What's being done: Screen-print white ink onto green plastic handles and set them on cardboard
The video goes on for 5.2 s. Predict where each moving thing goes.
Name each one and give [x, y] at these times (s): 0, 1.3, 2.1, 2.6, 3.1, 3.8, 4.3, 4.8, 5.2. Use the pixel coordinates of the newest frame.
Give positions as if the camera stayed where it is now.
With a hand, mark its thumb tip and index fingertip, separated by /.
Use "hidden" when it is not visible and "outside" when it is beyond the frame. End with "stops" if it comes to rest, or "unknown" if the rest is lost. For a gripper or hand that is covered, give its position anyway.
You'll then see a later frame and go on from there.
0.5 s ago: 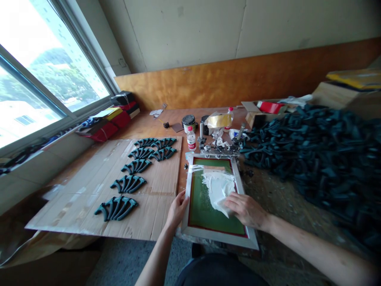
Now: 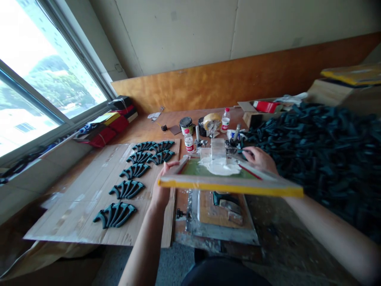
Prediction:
screen printing frame: [223, 171] [195, 150] stops
green plastic handle: hidden hidden hidden hidden hidden hidden hidden [360, 239] [282, 203]
loose heap of green handles: hidden [366, 217] [351, 199] [339, 193] [313, 197] [318, 205] [302, 194] stops
right hand: [238, 158]/[239, 156] outside [378, 175]/[373, 177] [361, 168]/[348, 169] [334, 181]/[320, 177] outside/[378, 205] [332, 202]/[319, 191] [376, 246]/[365, 243] [288, 207]/[279, 201]

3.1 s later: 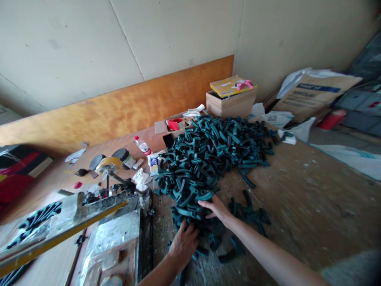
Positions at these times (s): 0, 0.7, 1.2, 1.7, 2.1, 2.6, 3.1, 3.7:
screen printing frame: [63, 226] [63, 226] [63, 226] [63, 226] [63, 226] [63, 226] [79, 277] [114, 273]
small squeegee: [71, 208] [71, 208] [71, 208] [71, 208] [71, 208] [71, 208] [71, 208] outside
green plastic handle: hidden hidden hidden [233, 245] [146, 264] outside hidden hidden
loose heap of green handles: [199, 216] [204, 222] [190, 219] stops
left hand: [199, 244]/[198, 242] [242, 264]/[242, 243] [210, 259]/[213, 242] [200, 280]/[201, 266] outside outside outside outside
right hand: [200, 202]/[200, 195] [244, 206]/[243, 199] [205, 222]/[201, 209] [238, 249]/[238, 243] [152, 264]/[156, 250] [100, 280]/[92, 277] [94, 275]/[108, 264] outside

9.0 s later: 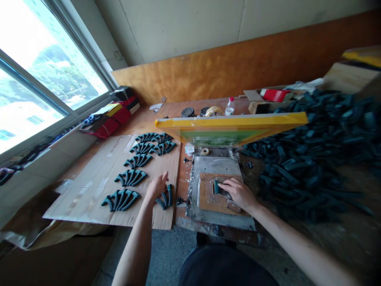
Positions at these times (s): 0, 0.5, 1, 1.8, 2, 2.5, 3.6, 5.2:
screen printing frame: [225, 130] [221, 176] [215, 190] [216, 190] [222, 170] [216, 132] [224, 133] [220, 181]
small squeegee: [216, 140] [216, 140] [214, 177] [219, 155] [219, 146] stops
green plastic handle: [221, 188] hidden hidden hidden hidden [206, 197] hidden [151, 208]
left hand: [169, 170]/[169, 177] [168, 163]/[181, 166] [186, 195]/[182, 185] [177, 183]/[180, 179] [165, 160]/[177, 161] [209, 193]/[218, 200] [159, 129]/[179, 133] [170, 173]/[180, 174]
right hand: [229, 188]/[219, 185] [230, 189]/[226, 185] [223, 180]/[219, 183] [221, 154]/[218, 142] [242, 151]/[240, 149] [215, 196]/[216, 197] [214, 201]/[208, 186] [229, 144]/[230, 136]

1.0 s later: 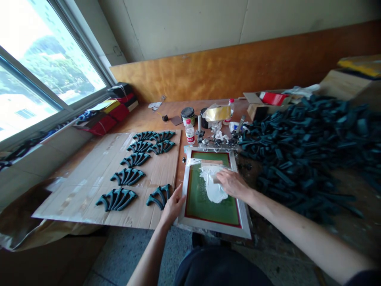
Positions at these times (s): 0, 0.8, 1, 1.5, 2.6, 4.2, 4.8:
screen printing frame: [213, 191] [215, 191] [222, 170] [217, 132] [226, 134] [220, 182] [227, 132]
small squeegee: [217, 178] [222, 157] [222, 147] stops
green plastic handle: hidden hidden hidden [205, 198] hidden [149, 208] [149, 208]
green plastic handle: hidden hidden hidden hidden [217, 190] hidden [203, 198]
left hand: [185, 195]/[180, 185] [177, 183]/[179, 179] [165, 159]/[178, 161] [209, 194]/[217, 201] [162, 128]/[181, 133] [171, 173]/[180, 174] [206, 196]/[213, 201]
right hand: [223, 181]/[218, 184] [221, 155]/[218, 143] [242, 152]/[240, 150] [215, 197]/[215, 197] [213, 202]/[207, 187] [230, 145]/[231, 137] [211, 197]/[212, 199]

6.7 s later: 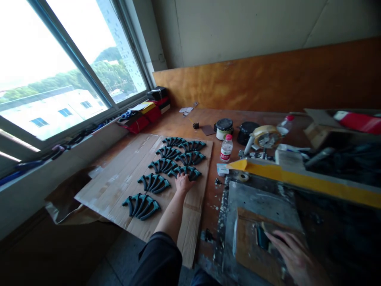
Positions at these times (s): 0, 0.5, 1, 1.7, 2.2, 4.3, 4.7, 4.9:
screen printing frame: [304, 175] [339, 186] [269, 250] [265, 247] [304, 254] [293, 270] [267, 248] [267, 248]
small squeegee: [290, 160] [290, 160] [290, 160] [299, 280] [362, 245] [362, 245] [317, 258] outside
green plastic handle: [190, 172] [192, 174] [195, 178] stops
green plastic handle: [264, 238] [199, 233] stops
left hand: [195, 182]/[190, 176] [217, 163]/[225, 165] [224, 229]/[216, 209] [221, 227]/[217, 214] [224, 202]/[227, 202] [221, 228]/[223, 223] [220, 232]/[216, 218] [220, 233]/[216, 220]
right hand: [285, 250]/[264, 234] outside/[260, 272] [300, 219]/[305, 198] [292, 269]/[280, 266] [320, 194]/[317, 179] [314, 243]/[308, 233] [281, 230]/[274, 230] [301, 268]/[296, 273]

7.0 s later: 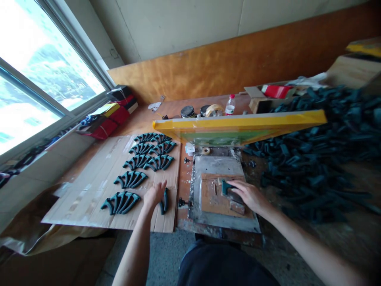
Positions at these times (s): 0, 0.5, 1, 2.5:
screen printing frame: [232, 130] [225, 183] [217, 190] [225, 130]
small squeegee: [219, 146] [219, 146] [219, 189] hidden
green plastic handle: [229, 188] hidden hidden [209, 192]
left hand: [172, 181]/[168, 183] [171, 170]/[181, 173] [186, 192]/[185, 184] [213, 194]/[219, 198]
right hand: [235, 188]/[227, 183] [247, 170]/[241, 169] [230, 189]/[225, 193] [220, 193]/[221, 195]

